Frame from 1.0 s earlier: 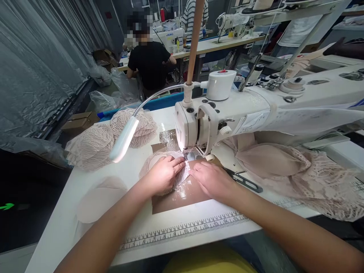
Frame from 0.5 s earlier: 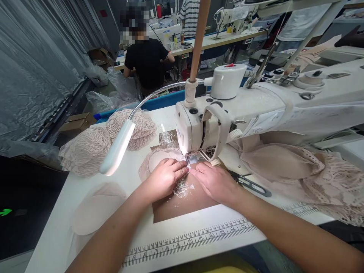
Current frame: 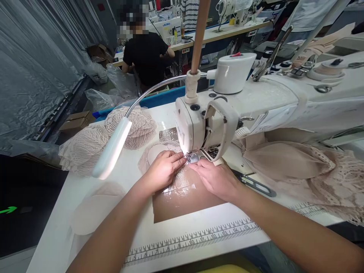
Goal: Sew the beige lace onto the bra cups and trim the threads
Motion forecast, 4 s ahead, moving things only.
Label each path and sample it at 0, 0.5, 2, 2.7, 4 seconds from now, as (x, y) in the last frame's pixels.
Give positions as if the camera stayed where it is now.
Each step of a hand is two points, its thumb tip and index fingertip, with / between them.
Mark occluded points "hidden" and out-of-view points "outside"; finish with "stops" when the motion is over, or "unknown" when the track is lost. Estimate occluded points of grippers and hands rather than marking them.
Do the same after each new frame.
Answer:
beige bra cup with lace: (161, 162) (164, 167) (172, 176) (171, 170) (168, 163)
left hand: (179, 168)/(188, 159) (178, 170)/(179, 164) (182, 176)/(191, 167) (185, 174)/(190, 164) (188, 184)/(192, 178)

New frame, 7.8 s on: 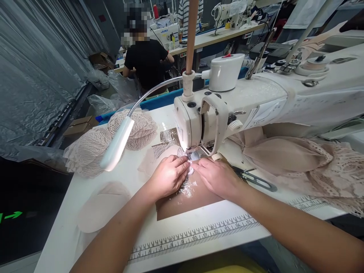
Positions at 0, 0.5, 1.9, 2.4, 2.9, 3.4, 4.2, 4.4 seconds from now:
beige bra cup with lace: (167, 159) (167, 160) (150, 164) (143, 166) stops
beige bra cup with lace: (102, 210) (102, 210) (102, 210) (153, 250) (189, 203) (192, 201) (184, 191) (180, 189)
left hand: (188, 172)/(193, 165) (189, 177)/(193, 172) (137, 171)/(138, 154) (142, 228)/(134, 228) (176, 176)/(180, 173) (196, 186)/(195, 174) (189, 182)/(189, 160) (181, 178)/(188, 167)
right hand: (202, 169)/(193, 167) (202, 171)/(193, 170) (201, 169)/(191, 166) (201, 169)/(192, 165) (199, 186)/(204, 191) (199, 174)/(195, 172) (199, 168)/(193, 166) (201, 166)/(194, 166)

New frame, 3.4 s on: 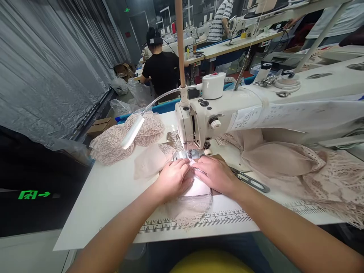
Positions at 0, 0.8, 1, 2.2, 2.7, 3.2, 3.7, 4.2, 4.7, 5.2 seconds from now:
beige bra cup with lace: (188, 191) (182, 183) (178, 180) (175, 176) (176, 177) (177, 176) (176, 173) (174, 167) (173, 163) (173, 160)
left hand: (192, 179)/(193, 169) (187, 176)/(190, 158) (180, 171)/(188, 163) (182, 168)/(187, 163) (183, 173)/(193, 166) (184, 170)/(193, 162) (183, 168)/(193, 162) (185, 167)/(191, 158) (183, 170)/(186, 156) (180, 173)/(177, 178)
right hand: (197, 170)/(193, 168) (198, 165)/(193, 164) (199, 163)/(194, 163) (200, 164)/(192, 164) (199, 165)/(192, 166) (200, 164)/(194, 165) (198, 163)/(195, 166) (199, 164)/(193, 165) (198, 168)/(190, 169) (199, 172)/(189, 174)

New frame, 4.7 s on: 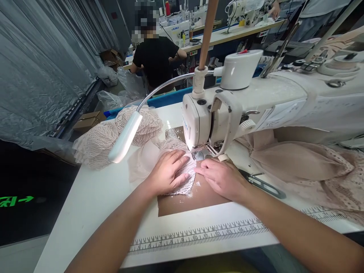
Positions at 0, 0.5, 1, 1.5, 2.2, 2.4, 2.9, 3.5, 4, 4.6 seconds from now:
left hand: (188, 175)/(190, 158) (185, 179)/(181, 184) (183, 184)/(185, 186) (191, 176)/(198, 167) (193, 176)/(197, 163) (190, 179)/(195, 168) (191, 186)/(198, 180) (190, 187)/(197, 181) (191, 185)/(198, 181) (189, 171)/(195, 164)
right hand: (205, 172)/(195, 173) (207, 177)/(194, 180) (206, 177)/(194, 177) (208, 174)/(195, 174) (207, 169)/(196, 166) (208, 174)/(195, 173) (208, 182)/(197, 181) (209, 182)/(199, 182) (207, 184)/(199, 184) (208, 183)/(203, 185)

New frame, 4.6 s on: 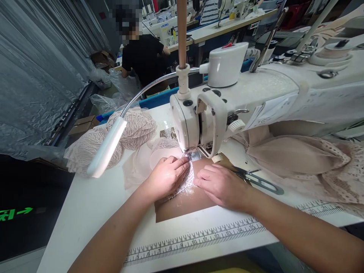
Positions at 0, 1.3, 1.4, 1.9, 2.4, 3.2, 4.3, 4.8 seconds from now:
beige bra cup with lace: (169, 165) (165, 159) (165, 159) (179, 181) (180, 180) (178, 176) (169, 165) (163, 159)
left hand: (185, 174)/(190, 165) (182, 167)/(188, 158) (181, 167)/(187, 158) (184, 188)/(179, 184) (196, 189)/(195, 170) (190, 180)/(190, 162) (181, 172)/(190, 166) (174, 167)/(183, 157)
right hand: (205, 185)/(200, 187) (202, 169)/(194, 167) (202, 169)/(194, 167) (203, 166)/(197, 165) (205, 169)/(197, 169) (208, 184)/(201, 185) (205, 179)/(192, 176) (193, 175)/(187, 169)

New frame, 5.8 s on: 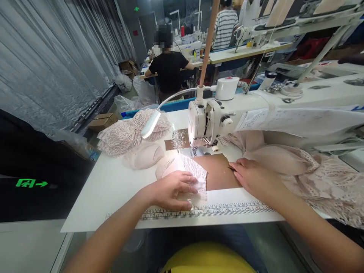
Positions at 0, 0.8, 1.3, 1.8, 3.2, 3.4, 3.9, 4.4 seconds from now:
beige bra cup with lace: (181, 176) (183, 183) (184, 186) (185, 188) (191, 197) stops
black thread snips: (233, 168) (224, 168) (200, 161) (201, 166) (199, 169) (200, 168) (201, 167) (200, 164)
left hand: (190, 207)/(199, 194) (183, 164)/(183, 164) (186, 166)/(190, 166) (188, 168)/(192, 167) (183, 178)/(185, 174) (177, 175)/(181, 169) (175, 172)/(180, 165) (193, 173)/(190, 176)
right hand: (238, 171)/(231, 167) (224, 168)/(221, 168) (199, 167)/(191, 160) (196, 169)/(194, 165) (194, 173)/(193, 173) (195, 172)/(194, 174) (195, 171)/(196, 174) (197, 167)/(193, 167)

